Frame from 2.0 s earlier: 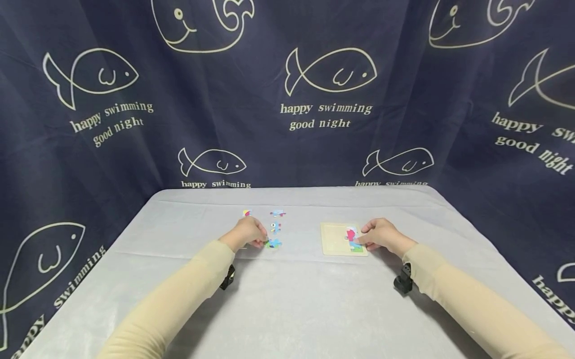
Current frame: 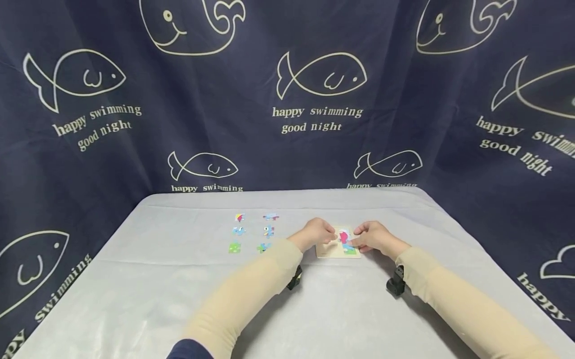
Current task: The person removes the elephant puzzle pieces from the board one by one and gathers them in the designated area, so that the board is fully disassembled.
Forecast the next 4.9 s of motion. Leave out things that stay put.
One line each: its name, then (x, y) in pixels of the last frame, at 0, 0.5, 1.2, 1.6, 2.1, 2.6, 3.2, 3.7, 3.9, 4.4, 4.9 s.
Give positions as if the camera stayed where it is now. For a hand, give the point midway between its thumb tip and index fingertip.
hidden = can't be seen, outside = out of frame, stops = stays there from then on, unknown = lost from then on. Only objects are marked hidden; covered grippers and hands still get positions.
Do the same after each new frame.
pink and white puzzle piece: (344, 234) (344, 234) (344, 234) (345, 234) (347, 232) (347, 227) (332, 220) (314, 211) (307, 211) (298, 211) (294, 214)
left hand: (341, 237) (344, 236) (344, 236) (346, 234) (348, 234) (348, 230) (334, 222) (316, 213) (309, 211) (297, 211) (292, 216)

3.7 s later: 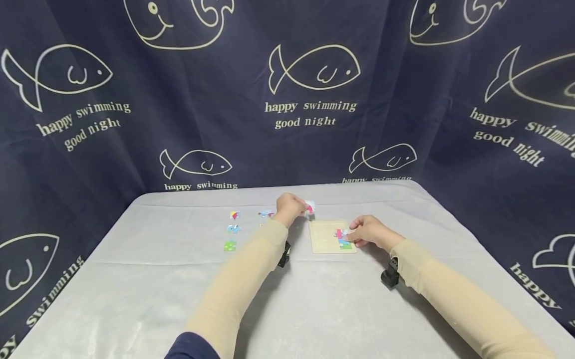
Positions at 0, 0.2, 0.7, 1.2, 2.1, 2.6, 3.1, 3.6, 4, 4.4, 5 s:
pink and white puzzle piece: (309, 207) (302, 208) (293, 208) (290, 211) stops
left hand: (312, 209) (304, 207) (292, 208) (288, 212) (307, 211) (334, 222) (342, 231) stops

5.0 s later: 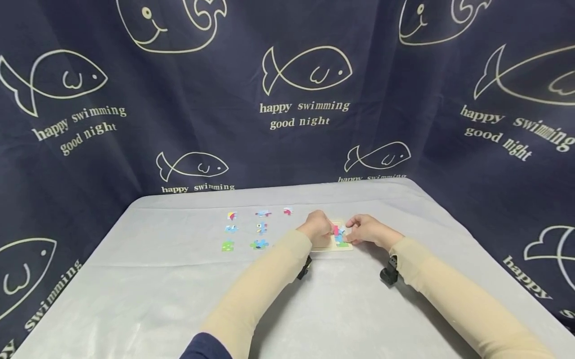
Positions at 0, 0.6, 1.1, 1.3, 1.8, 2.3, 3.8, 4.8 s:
pink and blue puzzle piece: (339, 230) (336, 226) (317, 220) (310, 218) (294, 220) (289, 223) stops
left hand: (337, 233) (335, 227) (318, 222) (311, 221) (296, 221) (288, 223) (298, 214) (337, 237)

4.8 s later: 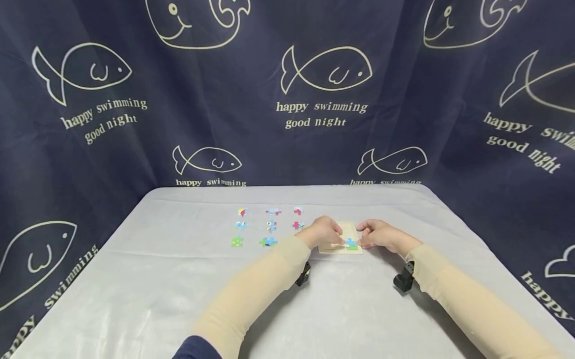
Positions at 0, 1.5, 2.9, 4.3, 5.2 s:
blue and green corner puzzle piece: (350, 244) (351, 243) (333, 225) (298, 242) (298, 244)
left hand: (349, 240) (354, 246) (335, 223) (301, 240) (300, 242)

